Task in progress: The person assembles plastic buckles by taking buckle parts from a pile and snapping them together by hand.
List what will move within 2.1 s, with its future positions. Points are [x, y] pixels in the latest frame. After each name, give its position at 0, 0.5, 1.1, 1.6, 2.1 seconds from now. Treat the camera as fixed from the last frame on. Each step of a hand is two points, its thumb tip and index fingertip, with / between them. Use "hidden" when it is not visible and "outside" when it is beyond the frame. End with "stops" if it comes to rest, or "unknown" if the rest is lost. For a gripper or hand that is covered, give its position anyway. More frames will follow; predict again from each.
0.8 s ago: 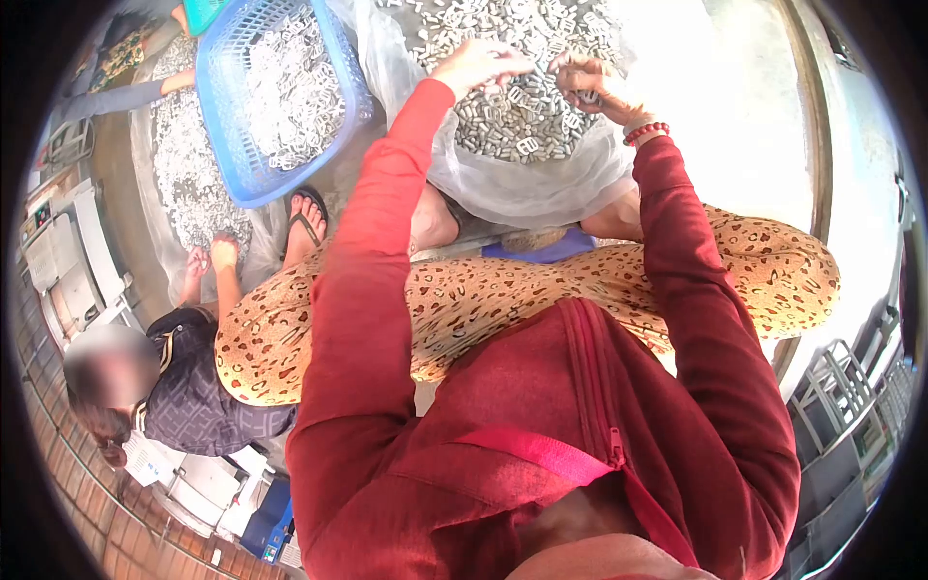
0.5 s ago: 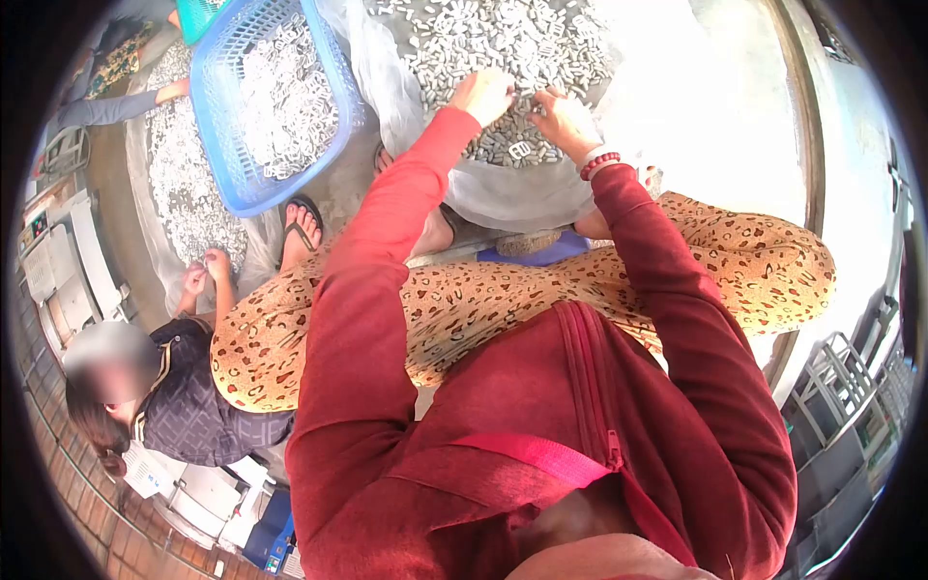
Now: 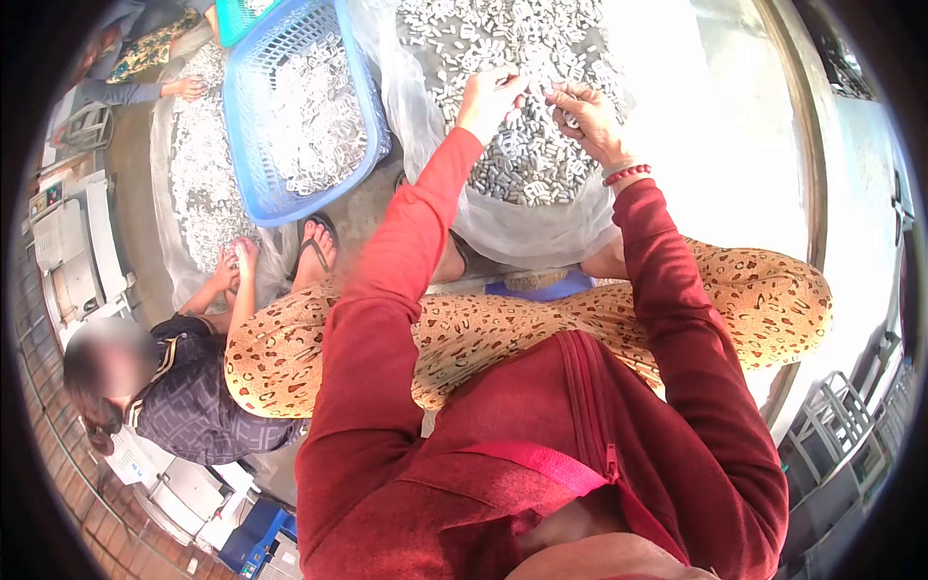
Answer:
handful of grey plastic buckle parts: [570, 119] [563, 111] [541, 101] [558, 80] [560, 89]
left hand: [531, 80]/[532, 84] [524, 84]/[516, 77] [521, 82]/[528, 83] [540, 84]/[553, 80] [509, 83]/[532, 85]
right hand: [550, 95]/[547, 92] [551, 89]/[539, 89] [534, 101]/[537, 92] [582, 75]/[567, 71] [554, 89]/[566, 70]

